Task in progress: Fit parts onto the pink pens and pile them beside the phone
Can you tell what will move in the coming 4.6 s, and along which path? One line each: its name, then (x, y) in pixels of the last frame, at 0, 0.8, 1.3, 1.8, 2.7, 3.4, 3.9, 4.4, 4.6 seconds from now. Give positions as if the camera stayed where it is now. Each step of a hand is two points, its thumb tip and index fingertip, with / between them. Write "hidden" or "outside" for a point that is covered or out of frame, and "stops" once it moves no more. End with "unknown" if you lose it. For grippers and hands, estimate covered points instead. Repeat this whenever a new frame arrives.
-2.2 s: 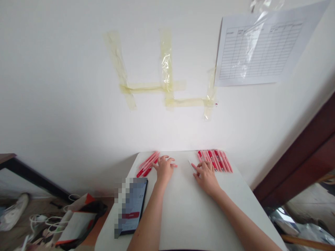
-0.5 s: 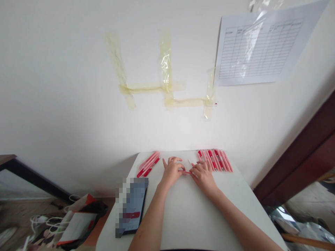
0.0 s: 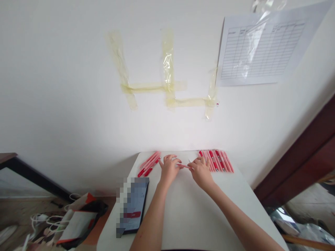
left hand: (182, 166)/(181, 164) (177, 163)/(176, 160) (175, 161)/(174, 163) (176, 163)/(173, 165) (179, 164)/(178, 163) (179, 165)/(179, 162) (196, 187)/(197, 180) (200, 189)/(199, 182) (195, 181)/(195, 176)
right hand: (191, 168)/(188, 167) (187, 170)/(184, 168) (186, 169)/(185, 167) (186, 171)/(186, 170) (185, 174)/(185, 173) (203, 182)/(203, 182) (205, 177)/(204, 180) (210, 171)/(209, 171) (209, 170)/(209, 171)

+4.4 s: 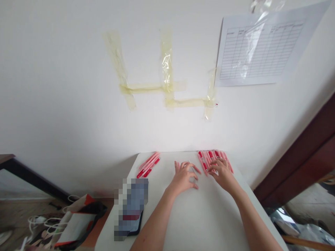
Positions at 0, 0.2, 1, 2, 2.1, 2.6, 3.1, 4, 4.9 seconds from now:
thin pink pen insert: (195, 175) (195, 175) (189, 169) (187, 168) (188, 168) (188, 168) (187, 168) (189, 170) (189, 172)
left hand: (199, 189)/(199, 182) (195, 182)/(195, 177) (186, 171)/(184, 168) (184, 171)/(183, 167) (184, 171)/(183, 167) (185, 171)/(183, 167) (182, 167)/(182, 163) (191, 173)/(194, 169) (192, 173)/(195, 173)
right hand: (210, 171)/(209, 172) (209, 171)/(208, 172) (192, 169)/(194, 171) (189, 168)/(192, 170) (189, 168)/(192, 170) (190, 167)/(192, 168) (203, 166)/(202, 167) (199, 170)/(198, 170) (201, 168)/(204, 172)

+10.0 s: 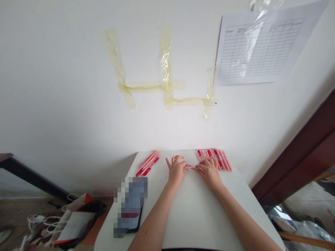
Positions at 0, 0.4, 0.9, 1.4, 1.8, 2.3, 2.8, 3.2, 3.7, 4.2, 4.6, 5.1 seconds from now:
left hand: (188, 168)/(189, 168) (186, 167)/(187, 167) (182, 164)/(183, 164) (182, 164)/(183, 165) (184, 166)/(185, 166) (186, 167)/(187, 167) (187, 167)/(188, 168) (188, 167)/(188, 163) (186, 166)/(186, 167) (187, 167)/(187, 162) (185, 166)/(185, 165) (186, 166)/(186, 166)

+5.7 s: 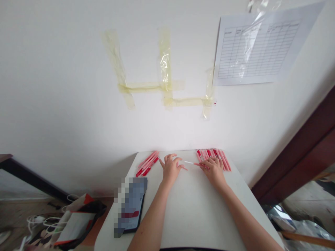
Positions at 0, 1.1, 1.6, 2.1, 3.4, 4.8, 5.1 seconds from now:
left hand: (183, 166)/(182, 160) (176, 164)/(176, 163) (178, 166)/(178, 163) (180, 167)/(181, 164) (181, 170)/(182, 165) (180, 171)/(182, 172) (185, 170)/(186, 170)
right hand: (202, 166)/(200, 164) (198, 168)/(198, 167) (197, 169)/(197, 167) (193, 169)/(192, 166) (194, 170)/(190, 167) (195, 168)/(193, 167) (196, 167)/(194, 167)

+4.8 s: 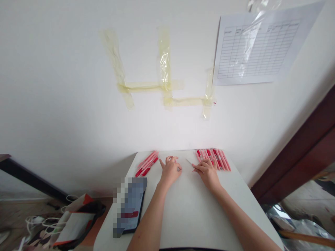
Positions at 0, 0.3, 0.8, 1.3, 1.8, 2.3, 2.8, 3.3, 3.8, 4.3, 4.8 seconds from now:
pink pen barrel: hidden hidden hidden hidden hidden hidden (177, 170) (183, 169) (186, 169) stops
left hand: (180, 171)/(182, 172) (185, 170)/(186, 170) (187, 170)/(188, 170) (189, 171)/(190, 171) (189, 171)/(190, 171) (178, 167)/(181, 165) (174, 168)/(178, 169) (182, 170)/(183, 168) (185, 172)/(186, 170) (185, 169)/(185, 167) (186, 169)/(185, 167)

